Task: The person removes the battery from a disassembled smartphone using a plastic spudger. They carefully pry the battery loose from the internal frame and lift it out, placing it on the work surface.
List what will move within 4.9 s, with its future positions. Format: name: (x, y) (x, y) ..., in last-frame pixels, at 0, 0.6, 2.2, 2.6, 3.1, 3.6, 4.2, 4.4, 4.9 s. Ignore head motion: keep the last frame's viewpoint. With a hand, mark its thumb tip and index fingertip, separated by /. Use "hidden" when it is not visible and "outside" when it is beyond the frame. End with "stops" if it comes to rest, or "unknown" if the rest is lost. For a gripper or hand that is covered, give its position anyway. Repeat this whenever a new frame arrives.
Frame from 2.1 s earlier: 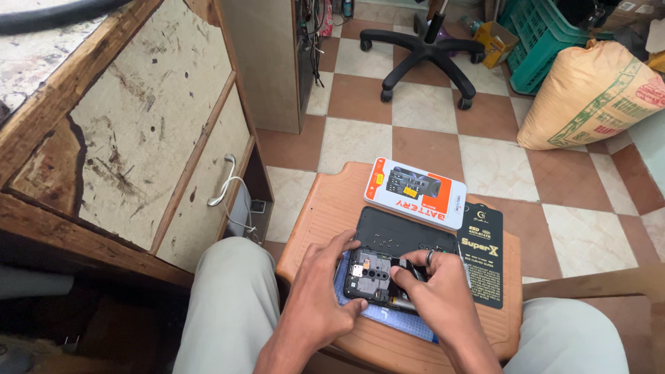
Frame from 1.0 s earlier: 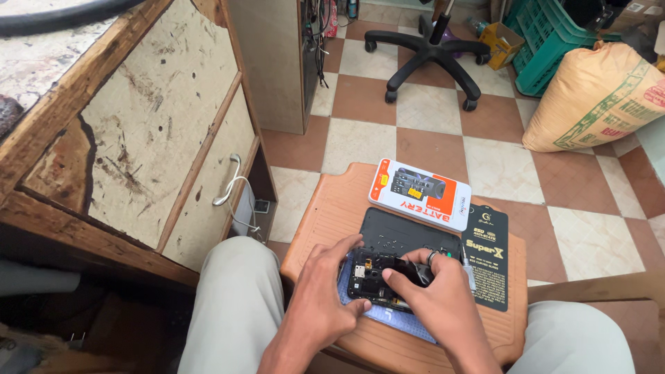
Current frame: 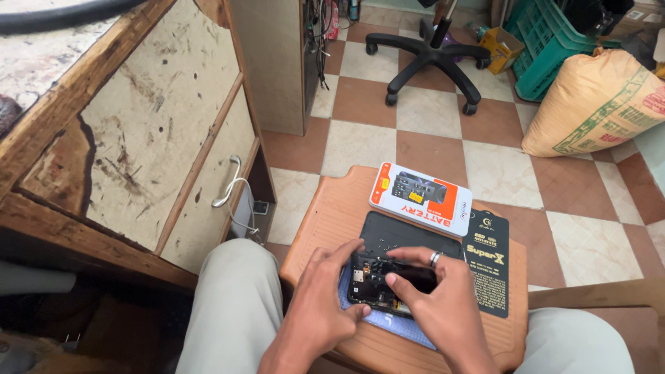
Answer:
opened smartphone: (397, 286) (401, 293) (403, 287) (400, 287) (403, 288) (396, 245) (405, 257) (404, 260) (404, 264)
black motherboard cover plate: (376, 279) (409, 257) (462, 245) (467, 232) stops
left hand: (367, 314)/(359, 239) (367, 311)/(357, 238) (410, 371)/(416, 361) (353, 312)/(375, 323) (379, 321)/(356, 309) (399, 260)/(388, 222) (401, 281)/(403, 235) (397, 276)/(402, 236) (394, 278)/(401, 237)
right hand: (388, 278)/(388, 256) (431, 260)/(434, 243) (441, 275)/(446, 246) (410, 323)/(411, 252) (407, 323)/(423, 271) (421, 258)/(426, 223) (428, 256)/(431, 244) (427, 257)/(429, 249) (428, 258)/(428, 253)

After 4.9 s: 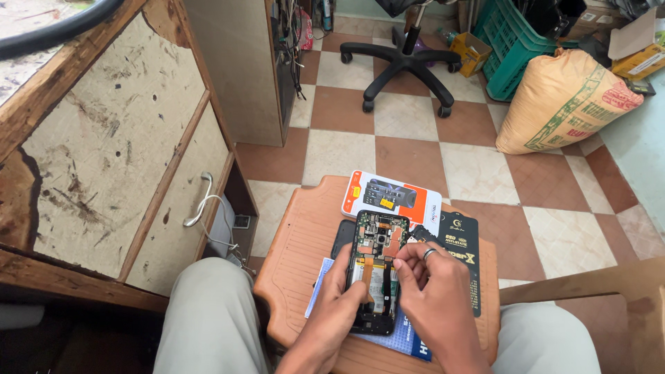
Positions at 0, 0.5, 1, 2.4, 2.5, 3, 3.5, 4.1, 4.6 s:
left hand: (367, 287)/(373, 245) (361, 304)/(369, 245) (368, 293)/(372, 251) (369, 316)/(357, 247) (368, 316)/(353, 245) (371, 319)/(365, 244) (370, 324)/(375, 251) (370, 320)/(376, 252) (370, 322)/(380, 254)
right hand: (399, 264)/(400, 259) (398, 264)/(400, 261) (399, 266)/(401, 266) (391, 267)/(389, 249) (390, 268)/(388, 251) (391, 270)/(387, 255) (396, 266)/(398, 263) (380, 270)/(382, 259) (379, 269)/(382, 258)

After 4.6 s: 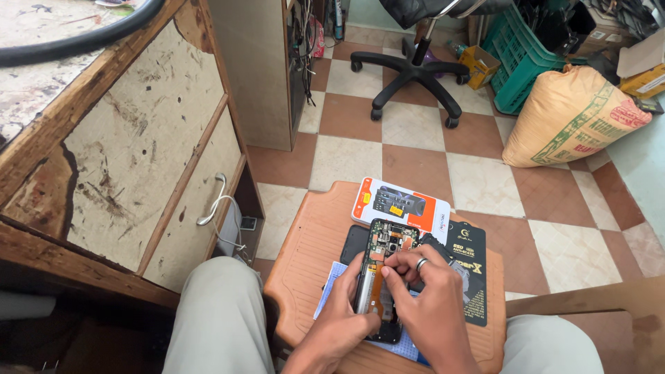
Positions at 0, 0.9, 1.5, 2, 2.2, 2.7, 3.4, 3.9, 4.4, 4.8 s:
opened smartphone: (384, 280) (379, 272) (365, 266) (374, 267) (375, 268) (373, 265) (366, 263) (367, 267) (375, 279) (380, 284)
left hand: (377, 324)/(388, 258) (370, 302)/(372, 246) (367, 277)/(364, 241) (383, 312)/(378, 244) (388, 312)/(378, 246) (386, 309)/(374, 246) (380, 291)/(367, 241) (387, 306)/(373, 251) (381, 322)/(374, 252) (379, 326)/(377, 252)
right hand: (388, 273)/(391, 262) (372, 296)/(378, 248) (382, 311)/(368, 288) (383, 288)/(386, 247) (384, 288)/(389, 269) (383, 285)/(386, 242) (378, 299)/(381, 280) (396, 282)/(397, 262) (398, 296)/(396, 282) (403, 300)/(396, 277)

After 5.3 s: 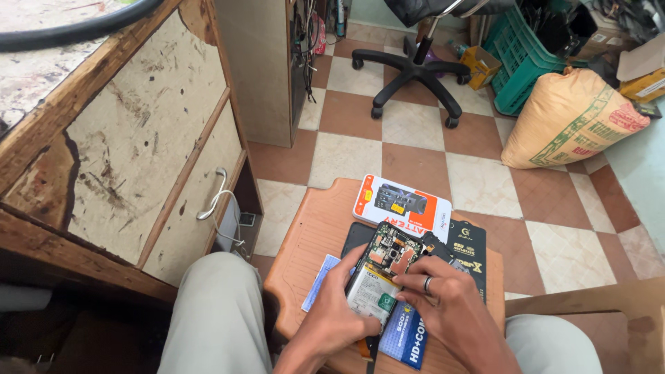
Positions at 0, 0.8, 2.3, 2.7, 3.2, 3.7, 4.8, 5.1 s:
opened smartphone: (380, 282) (382, 284) (370, 255) (367, 254) (360, 251) (359, 254) (353, 256) (353, 258)
left hand: (378, 323)/(375, 249) (378, 326)/(380, 251) (377, 305)/(360, 227) (375, 297)/(365, 231) (368, 297)/(359, 233) (371, 297)/(359, 231) (367, 298)/(355, 233) (365, 296)/(353, 233)
right hand: (400, 297)/(395, 279) (404, 297)/(400, 284) (388, 287)/(398, 258) (383, 288)/(393, 255) (389, 282)/(391, 255) (380, 291)/(385, 268) (376, 293)/(376, 271) (380, 292)/(379, 275)

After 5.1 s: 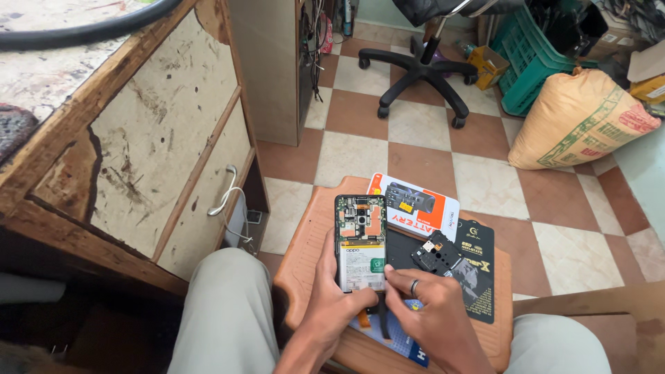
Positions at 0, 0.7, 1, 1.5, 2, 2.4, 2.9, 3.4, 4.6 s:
opened smartphone: (362, 253) (360, 255) (362, 252) (355, 251) (382, 266) (376, 270) (367, 272) stops
left hand: (373, 291)/(361, 229) (375, 297)/(365, 234) (376, 293)/(362, 231) (374, 274)/(355, 231) (394, 308)/(381, 238) (385, 314)/(373, 228) (376, 312)/(370, 230) (374, 317)/(372, 233) (374, 312)/(373, 236)
right hand: (387, 288)/(386, 271) (390, 289)/(389, 270) (390, 287)/(389, 270) (392, 299)/(380, 292) (411, 252)/(405, 238) (406, 279)/(396, 262) (390, 274)/(391, 268) (389, 282)/(393, 275) (387, 298)/(377, 276)

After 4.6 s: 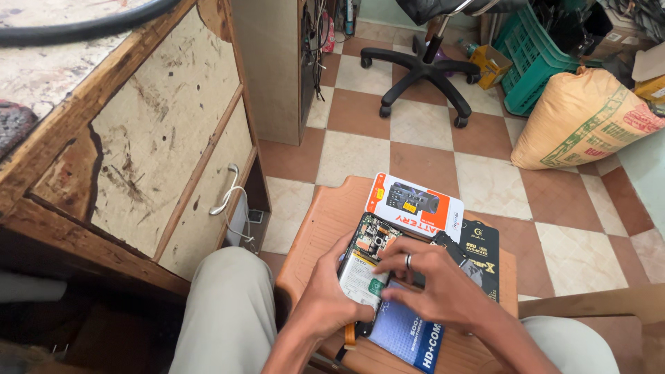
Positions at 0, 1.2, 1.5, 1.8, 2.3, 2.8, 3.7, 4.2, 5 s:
opened smartphone: (368, 273) (367, 272) (367, 272) (368, 273) (369, 272) (367, 275) (360, 250) (378, 247) (374, 243)
left hand: (378, 312)/(376, 236) (376, 310)/(377, 236) (376, 311)/(378, 238) (376, 312)/(378, 238) (377, 310)/(376, 238) (377, 310)/(376, 241) (376, 288)/(358, 215) (403, 274)/(362, 207) (398, 288)/(380, 234)
right hand: (390, 298)/(380, 276) (396, 295)/(384, 290) (390, 297)/(374, 279) (390, 287)/(384, 272) (383, 285)/(377, 277) (406, 294)/(388, 283) (389, 260)/(398, 266) (396, 264)/(399, 265) (406, 256)/(398, 261)

